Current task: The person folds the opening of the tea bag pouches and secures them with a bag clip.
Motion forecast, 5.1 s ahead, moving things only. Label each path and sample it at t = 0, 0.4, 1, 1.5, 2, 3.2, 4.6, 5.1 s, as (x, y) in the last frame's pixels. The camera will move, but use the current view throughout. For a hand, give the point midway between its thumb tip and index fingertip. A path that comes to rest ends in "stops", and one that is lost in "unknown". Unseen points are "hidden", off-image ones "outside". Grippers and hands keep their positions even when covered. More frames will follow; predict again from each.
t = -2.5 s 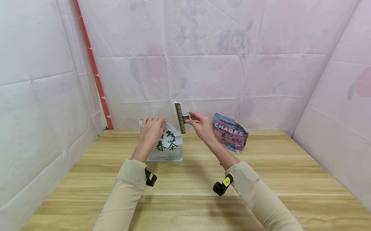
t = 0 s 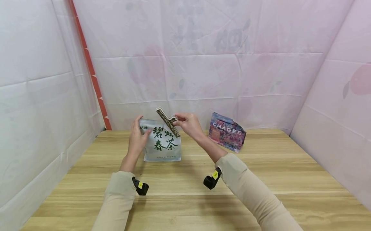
colorful CHAGEE tea pouch: (227, 132) (227, 132) (227, 132) (227, 132) (227, 132) (226, 133) (222, 137) (218, 139)
left hand: (150, 123) (151, 123) (151, 123) (150, 123) (150, 123) (198, 125) (212, 138) (209, 139)
right hand: (178, 119) (177, 119) (174, 121) (172, 122) (173, 120) (247, 123) (243, 136) (236, 136)

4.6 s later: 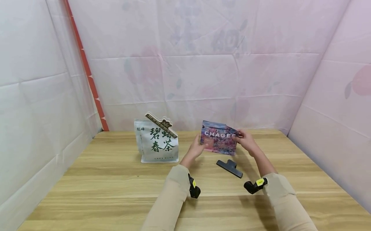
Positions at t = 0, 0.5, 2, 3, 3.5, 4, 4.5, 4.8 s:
colorful CHAGEE tea pouch: (219, 138) (215, 139) (205, 146) (207, 146) stops
left hand: (209, 139) (207, 139) (196, 137) (203, 132) (218, 133) (216, 134) (221, 136) (221, 135)
right hand: (241, 136) (233, 137) (224, 143) (225, 138) (224, 136) (226, 135) (224, 138) (224, 138)

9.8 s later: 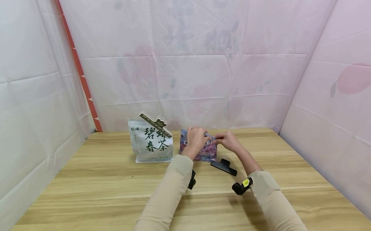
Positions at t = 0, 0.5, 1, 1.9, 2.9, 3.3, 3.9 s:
right hand: (219, 142) (220, 142) (220, 142) (221, 141) (230, 162) (230, 164) (231, 157)

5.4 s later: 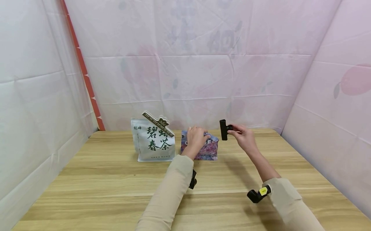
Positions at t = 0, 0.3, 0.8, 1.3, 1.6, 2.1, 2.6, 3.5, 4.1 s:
black bag clip: (224, 130) (223, 127) (218, 128) (216, 133) (216, 132) (214, 133) (209, 136) stops
left hand: (216, 135) (216, 135) (216, 135) (216, 136) (212, 136) (205, 137) stops
right hand: (237, 129) (235, 127) (230, 126) (228, 131) (227, 131) (225, 132) (219, 134) stops

